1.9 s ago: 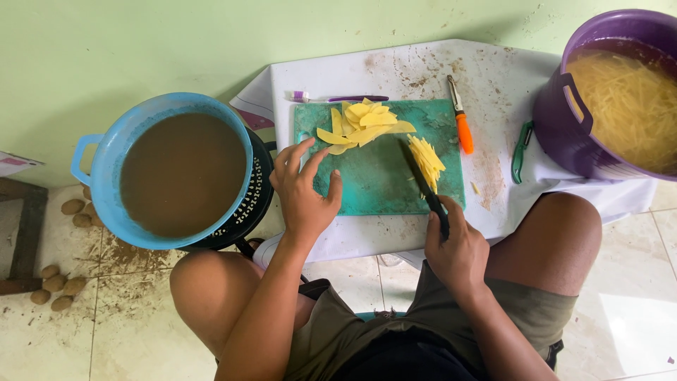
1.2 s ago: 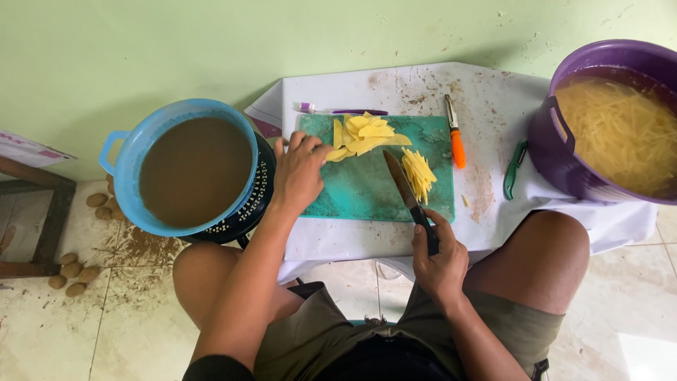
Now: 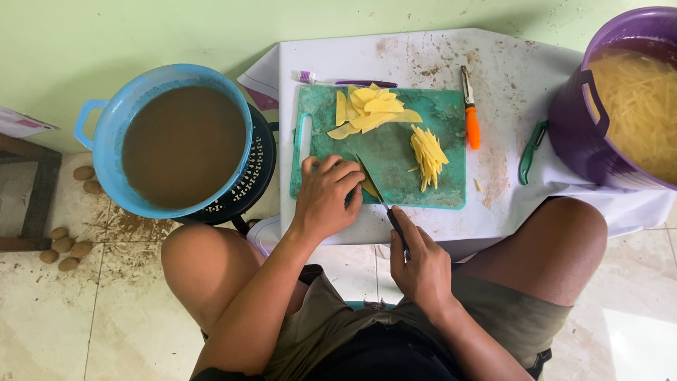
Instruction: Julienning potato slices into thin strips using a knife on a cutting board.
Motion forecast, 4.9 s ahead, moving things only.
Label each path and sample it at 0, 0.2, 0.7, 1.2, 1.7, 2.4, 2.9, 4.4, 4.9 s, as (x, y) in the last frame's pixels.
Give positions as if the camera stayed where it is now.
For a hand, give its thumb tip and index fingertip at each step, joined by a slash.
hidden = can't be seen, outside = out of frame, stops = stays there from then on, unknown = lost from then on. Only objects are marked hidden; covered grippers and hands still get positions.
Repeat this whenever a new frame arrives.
black-handled kitchen knife: (385, 205) (383, 206) (381, 208) (382, 211) (381, 208) (383, 203) (387, 214) (421, 208) (493, 181)
thin potato slice: (368, 186) (366, 188) (367, 186) (368, 189) (368, 190) (368, 187) (368, 191) (399, 204) (407, 216)
left hand: (359, 182)/(364, 180) (356, 184)/(363, 180) (357, 190)/(360, 178) (358, 191)/(362, 181) (357, 189)/(362, 180) (357, 188)/(365, 179) (361, 204)/(355, 176) (397, 198)/(394, 194) (347, 203)/(316, 169)
right hand: (398, 233)/(393, 206) (397, 233)/(388, 206) (398, 241)/(388, 211) (398, 244)/(391, 216) (398, 240)/(391, 212) (399, 230)/(387, 207) (402, 242)/(391, 219) (432, 240)/(427, 217) (497, 219)/(482, 212)

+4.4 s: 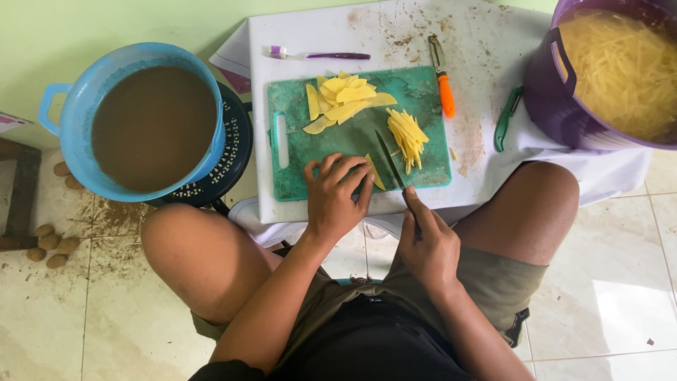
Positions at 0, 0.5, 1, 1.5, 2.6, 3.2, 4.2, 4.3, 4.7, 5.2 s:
black-handled kitchen knife: (399, 179) (469, 146) (474, 132) (453, 169) (380, 201) (374, 205) (374, 205) (377, 208) (378, 201) (373, 201)
thin potato slice: (374, 174) (380, 183) (380, 183) (380, 183) (356, 184) stops
left hand: (374, 170)/(371, 166) (322, 176)/(289, 143) (330, 182)/(289, 153) (365, 216)/(356, 192) (355, 189)/(357, 185) (349, 184)/(356, 181) (347, 181)/(352, 185) (346, 179)/(351, 185) (341, 185)/(351, 179) (346, 181)/(355, 182)
right hand: (411, 210)/(405, 187) (472, 184)/(459, 178) (467, 173)/(456, 167) (452, 204)/(448, 194) (395, 232)/(390, 205) (388, 234)/(377, 206) (386, 230)/(375, 206) (392, 237)/(380, 214) (398, 240)/(391, 213) (395, 234)/(381, 209)

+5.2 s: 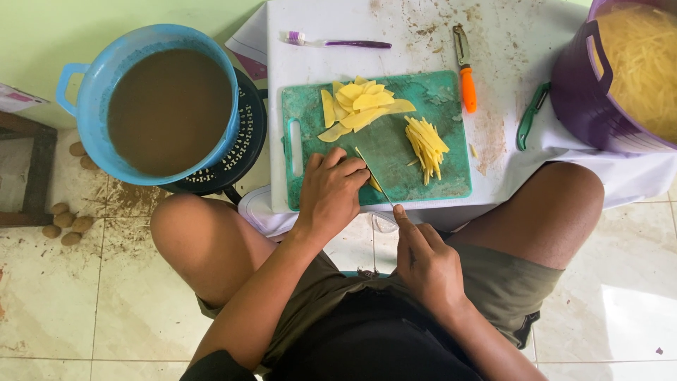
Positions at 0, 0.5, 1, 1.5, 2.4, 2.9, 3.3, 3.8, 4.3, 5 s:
black-handled kitchen knife: (387, 197) (382, 185) (387, 198) (381, 186) (385, 195) (392, 183) (383, 195) (380, 188) (388, 186) (378, 185)
right hand: (408, 231)/(395, 205) (400, 218)/(388, 193) (405, 229)/(393, 205) (399, 215)/(387, 192) (402, 229)/(392, 204) (407, 215)/(399, 194) (400, 227)/(389, 205) (397, 218)/(385, 195) (404, 220)/(396, 198) (396, 214)/(383, 191)

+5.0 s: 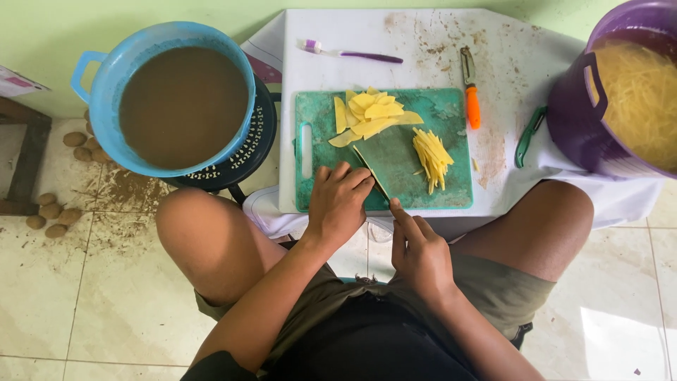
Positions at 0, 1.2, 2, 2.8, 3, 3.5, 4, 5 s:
black-handled kitchen knife: (385, 194) (390, 200) (410, 222) (421, 209) stops
thin potato slice: hidden (389, 180) (389, 180) (400, 183) (402, 181) (416, 187) (407, 182) (414, 180)
left hand: (364, 182)/(372, 183) (367, 185)/(372, 181) (367, 186)/(371, 180) (405, 218)/(406, 195) (412, 222)/(409, 191) (413, 223)/(413, 180) (425, 230)/(425, 180) (354, 185)/(357, 157)
right hand: (401, 223)/(390, 200) (407, 231)/(396, 209) (437, 265)/(429, 238) (438, 234)/(426, 218) (439, 228)/(426, 213) (435, 234)/(426, 216) (430, 231)/(427, 210) (436, 241)/(432, 217)

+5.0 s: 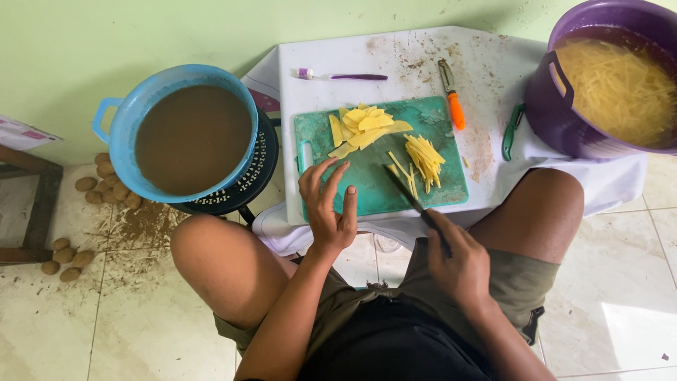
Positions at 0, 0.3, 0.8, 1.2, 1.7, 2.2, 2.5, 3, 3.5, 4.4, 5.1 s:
black-handled kitchen knife: (417, 206) (427, 194) (430, 196) (431, 195) (402, 209) (382, 208) (381, 209) (378, 208) (386, 210) (375, 204) (377, 208)
thin potato slice: hidden hidden hidden (349, 153) (360, 188) (363, 191) stops
left hand: (351, 187)/(351, 161) (355, 175)/(353, 158) (368, 128)/(357, 127) (357, 158)/(356, 161) (354, 202)/(349, 205) (356, 193)/(357, 188) (353, 195)/(355, 185) (354, 195)/(354, 183) (354, 191)/(356, 185) (353, 192)/(355, 187) (353, 193)/(353, 192)
right hand: (431, 233)/(425, 211) (447, 222)/(440, 203) (446, 232)/(451, 209) (446, 230)/(451, 206) (417, 238)/(416, 212) (400, 232)/(390, 211) (397, 237)/(390, 212) (398, 236)/(389, 211) (405, 239)/(397, 213) (393, 228)/(380, 206) (396, 232)/(383, 212)

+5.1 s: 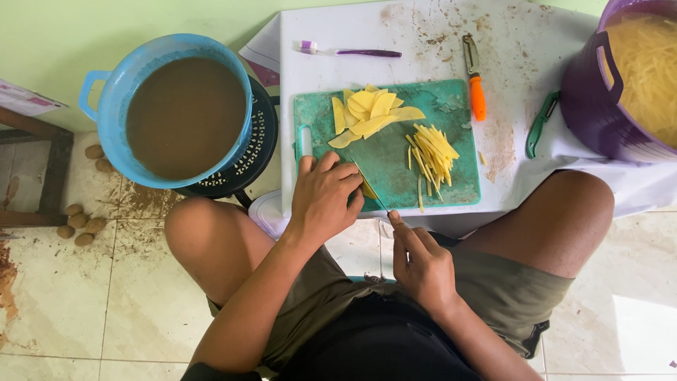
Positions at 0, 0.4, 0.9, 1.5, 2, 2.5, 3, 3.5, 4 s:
right hand: (401, 232)/(389, 211) (396, 226)/(384, 202) (390, 221)/(379, 198) (398, 230)/(387, 209) (392, 221)/(381, 198) (398, 232)/(388, 210) (396, 230)/(384, 208) (402, 232)/(392, 211) (396, 232)/(386, 211)

